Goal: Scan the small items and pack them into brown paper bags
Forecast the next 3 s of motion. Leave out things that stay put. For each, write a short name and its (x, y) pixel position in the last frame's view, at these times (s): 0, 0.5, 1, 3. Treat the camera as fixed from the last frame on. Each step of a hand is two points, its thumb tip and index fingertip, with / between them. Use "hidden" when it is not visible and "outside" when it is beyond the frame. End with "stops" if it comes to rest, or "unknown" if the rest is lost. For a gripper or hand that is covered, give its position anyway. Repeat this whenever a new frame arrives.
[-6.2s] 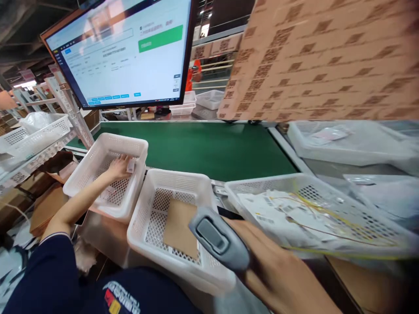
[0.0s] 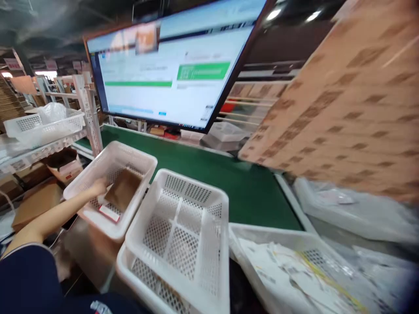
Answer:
gray barcode scanner: hidden hidden (216, 302) (198, 299)
small red box: (109, 213) (109, 213) (109, 213) (129, 192)
white shipping label: hidden (130, 182) (165, 217) hidden
left hand: (106, 191)/(107, 187) (119, 180)/(124, 180) (155, 220)/(160, 211) (129, 197)/(126, 193)

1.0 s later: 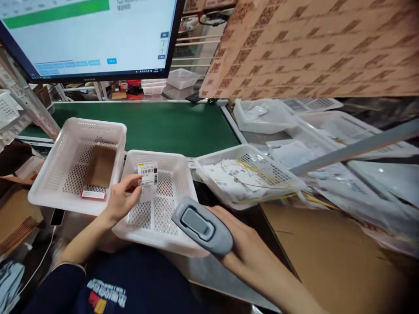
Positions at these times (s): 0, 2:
gray barcode scanner: (202, 227) (189, 232)
small red box: (94, 194) (106, 171)
left hand: (139, 186)/(141, 176) (107, 177)/(104, 174)
right hand: (216, 238)/(190, 209) (202, 234)/(175, 213)

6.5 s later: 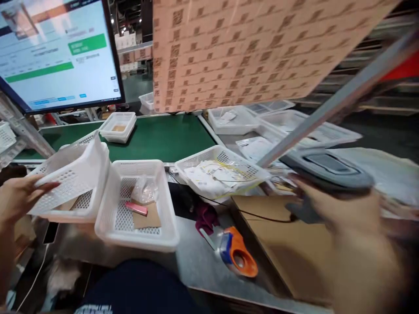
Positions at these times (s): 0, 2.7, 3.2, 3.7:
white shipping label: hidden (127, 198) (152, 204) (152, 204)
slim cosmetic pencil: hidden (74, 175) (75, 191) (91, 165)

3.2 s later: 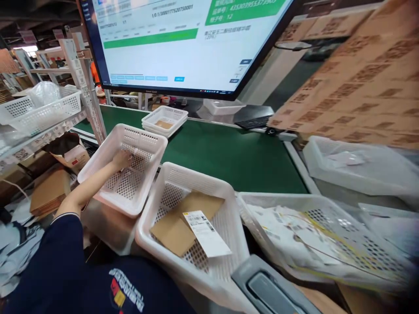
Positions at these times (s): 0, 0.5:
gray barcode scanner: (223, 247) (214, 241)
slim cosmetic pencil: (120, 177) (158, 163)
left hand: (132, 161)/(132, 160) (164, 162)/(151, 158)

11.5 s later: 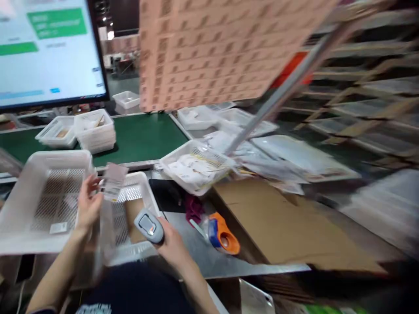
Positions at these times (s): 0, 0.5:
gray barcode scanner: (149, 226) (143, 235)
small labeled clear packet: (113, 181) (121, 209)
left hand: (102, 190)/(90, 176) (119, 216)/(114, 206)
right hand: (153, 237)/(146, 219) (150, 244)/(143, 227)

